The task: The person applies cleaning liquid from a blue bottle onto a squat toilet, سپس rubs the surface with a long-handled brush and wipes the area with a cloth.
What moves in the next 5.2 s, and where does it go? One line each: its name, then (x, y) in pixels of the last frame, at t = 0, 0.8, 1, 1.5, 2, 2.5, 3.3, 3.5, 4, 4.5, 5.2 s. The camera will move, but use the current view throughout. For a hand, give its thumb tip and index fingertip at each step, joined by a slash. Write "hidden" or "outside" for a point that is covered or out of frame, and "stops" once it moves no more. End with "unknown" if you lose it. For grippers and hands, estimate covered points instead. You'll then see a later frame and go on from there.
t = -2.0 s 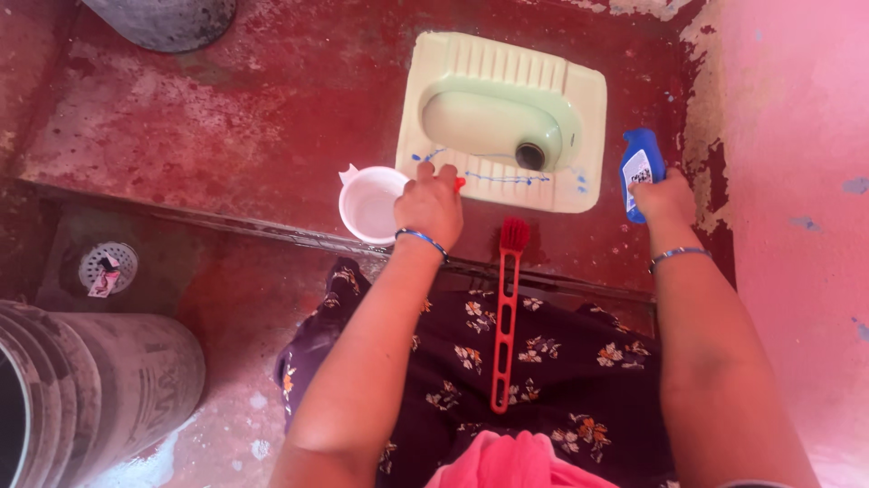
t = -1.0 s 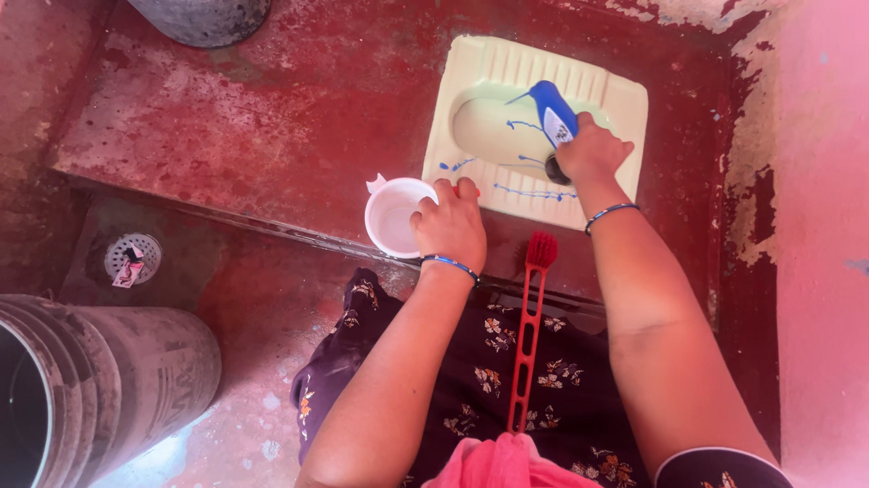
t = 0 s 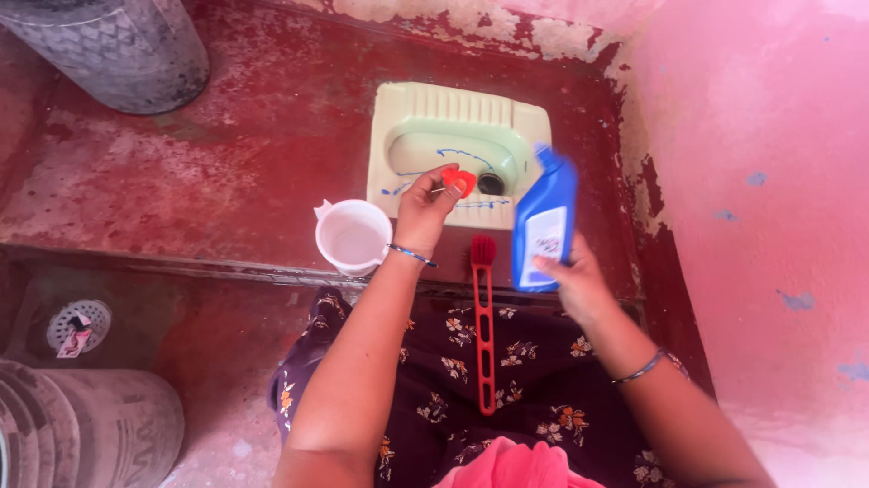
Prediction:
blue cleaner bottle: (545, 225) (495, 254) (489, 269) (505, 255) (511, 251) (532, 242) (619, 357) (625, 370) (637, 398) hidden hidden
red bottle cap: (459, 182) (472, 197) (486, 218) (486, 230) (488, 228) (508, 217) (640, 349) (651, 365) (659, 401) hidden hidden
red long-handled toilet brush: (485, 323) (485, 323) (485, 323) (485, 323) (485, 323) (485, 323) (449, 300) (459, 295) (487, 292) (509, 264) (500, 248)
left hand: (461, 183)/(458, 166) (469, 200)/(472, 183) (483, 229)/(491, 201) (498, 235)/(499, 218) (496, 234)/(493, 207) (498, 245)/(486, 183) (446, 344)/(415, 313) (457, 361)/(421, 322) (470, 343)/(455, 342) (506, 332)/(494, 304) (533, 353)/(516, 308)
right hand: (537, 259)/(545, 236) (492, 283)/(498, 250) (496, 276)/(500, 244) (509, 264)/(513, 236) (514, 259)/(519, 231) (533, 248)/(541, 222) (616, 357)/(645, 358) (624, 368)/(658, 375) (620, 396)/(637, 399) (639, 376)/(637, 375) (498, 284)/(490, 274)

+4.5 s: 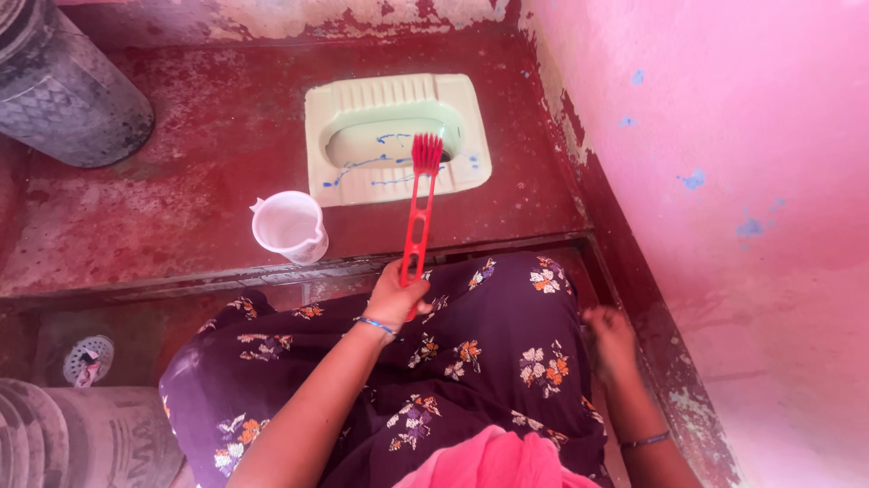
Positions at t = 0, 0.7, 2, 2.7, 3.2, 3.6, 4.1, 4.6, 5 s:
red long-handled toilet brush: (420, 222) (423, 213) (489, 194) (461, 222) (376, 222) (450, 222) (483, 227) (362, 217) (365, 221)
left hand: (428, 285)/(421, 265) (452, 299)/(436, 262) (305, 165)/(277, 140) (299, 168)/(269, 150) (297, 164)/(265, 150) (303, 162)/(275, 148) (302, 160)/(272, 149) (302, 161)/(280, 157) (302, 160)/(280, 155)
right hand: (589, 312)/(589, 312) (441, 250)/(435, 244) (493, 244)/(507, 207) (469, 290)/(482, 236) (406, 270)/(404, 233) (443, 267)/(462, 232) (483, 287)/(493, 247) (398, 262)/(392, 225) (394, 267)/(394, 229)

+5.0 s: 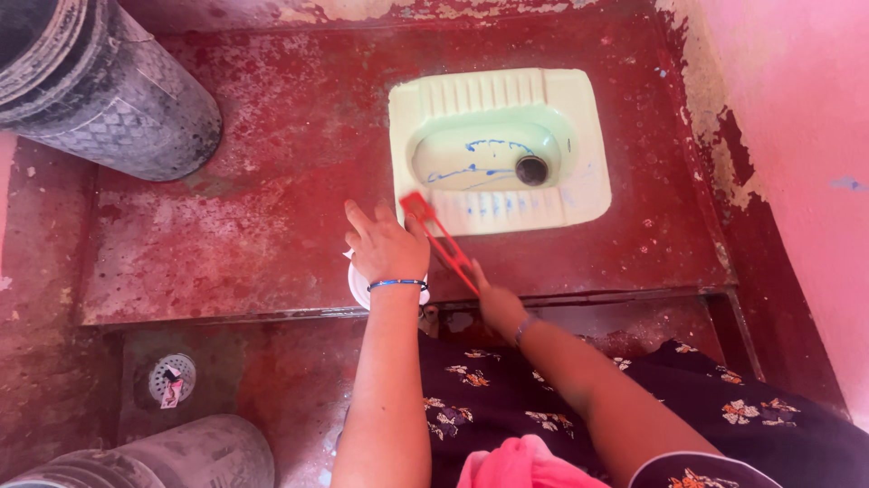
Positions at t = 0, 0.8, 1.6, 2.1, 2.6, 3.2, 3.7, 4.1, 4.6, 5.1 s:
red long-handled toilet brush: (451, 252) (537, 277) (523, 236) (476, 251) (459, 252) (468, 274) (459, 261) (606, 246) (472, 264) (500, 273)
left hand: (411, 218)/(382, 209) (405, 204)/(362, 177) (391, 205)/(354, 184) (394, 205)/(357, 185) (397, 205)/(360, 184) (395, 205)/(361, 184) (395, 205)/(361, 184) (394, 206)/(360, 185) (403, 203)/(367, 182) (402, 203)/(367, 182)
right hand: (485, 304)/(484, 260) (555, 335)/(558, 292) (542, 299)/(550, 255) (519, 311)/(506, 262) (498, 306)/(489, 266) (510, 325)/(503, 286) (501, 313)/(491, 269) (599, 307)/(614, 262) (514, 313)/(506, 272) (516, 330)/(533, 294)

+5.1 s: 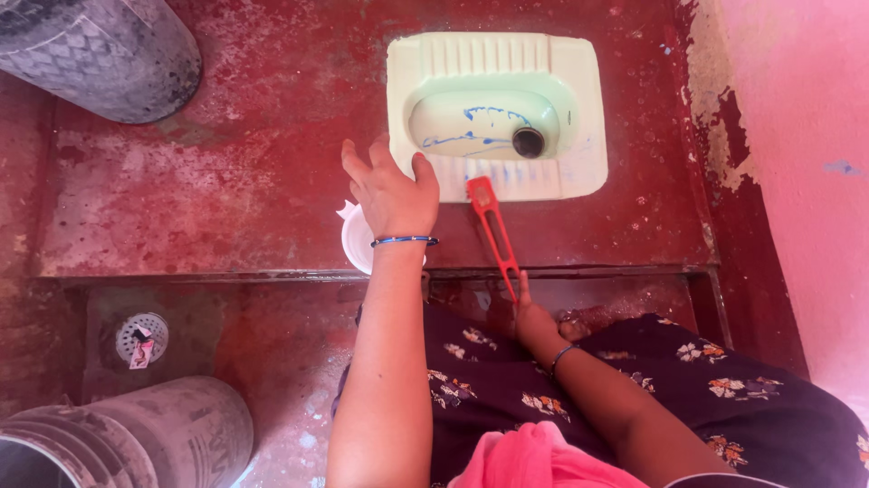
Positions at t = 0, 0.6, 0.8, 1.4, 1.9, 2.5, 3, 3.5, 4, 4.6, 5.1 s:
red long-handled toilet brush: (500, 247) (506, 253) (503, 231) (490, 257) (459, 225) (465, 190) (484, 237) (535, 250) (547, 233) (506, 242) (527, 248)
right hand: (512, 305)/(532, 270) (531, 315)/(541, 271) (521, 295)/(532, 249) (516, 320)/(525, 277) (494, 278)/(490, 236) (499, 247)/(494, 199) (529, 297)/(522, 252) (512, 316)/(552, 268) (566, 298)/(573, 252) (521, 313)/(538, 268) (556, 314)/(559, 269)

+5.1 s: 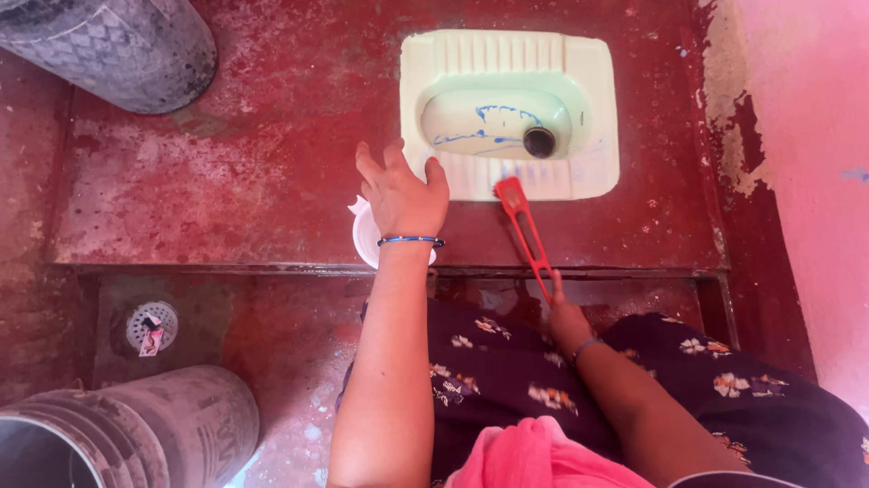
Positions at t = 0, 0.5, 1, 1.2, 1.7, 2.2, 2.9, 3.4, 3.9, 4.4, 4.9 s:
red long-handled toilet brush: (530, 247) (527, 212) (536, 206) (546, 223) (548, 199) (564, 218) (593, 217) (607, 227) (592, 219) (533, 252) (468, 238)
right hand: (558, 312)/(561, 268) (554, 277)/(559, 231) (554, 268)/(562, 222) (565, 288)/(573, 247) (562, 269)/(573, 220) (576, 287)/(590, 244) (584, 285)/(613, 241) (595, 294)/(626, 252) (586, 282)/(613, 236) (541, 320)/(559, 279) (505, 291)/(504, 251)

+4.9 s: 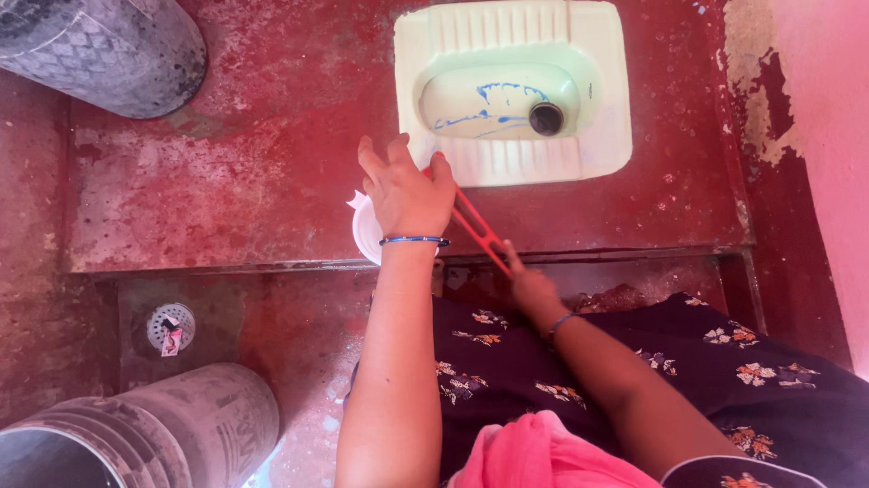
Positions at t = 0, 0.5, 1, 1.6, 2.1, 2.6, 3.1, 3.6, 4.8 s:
red long-handled toilet brush: (474, 226) (501, 225) (472, 167) (464, 202) (462, 226) (463, 177) (518, 204) (460, 210) (525, 215)
left hand: (437, 160)/(400, 138) (430, 160)/(393, 138) (404, 156)/(373, 138) (401, 159)/(376, 141) (401, 160)/(378, 144) (402, 160)/(378, 145) (413, 163)/(385, 143) (418, 165)/(390, 145) (422, 167)/(393, 146)
right hand: (515, 280)/(512, 239) (530, 286)/(537, 248) (516, 225)/(501, 183) (506, 265)/(499, 215) (497, 289)/(498, 241) (492, 239)/(494, 188) (559, 266)/(548, 222) (492, 271)/(492, 226) (551, 289)/(555, 236)

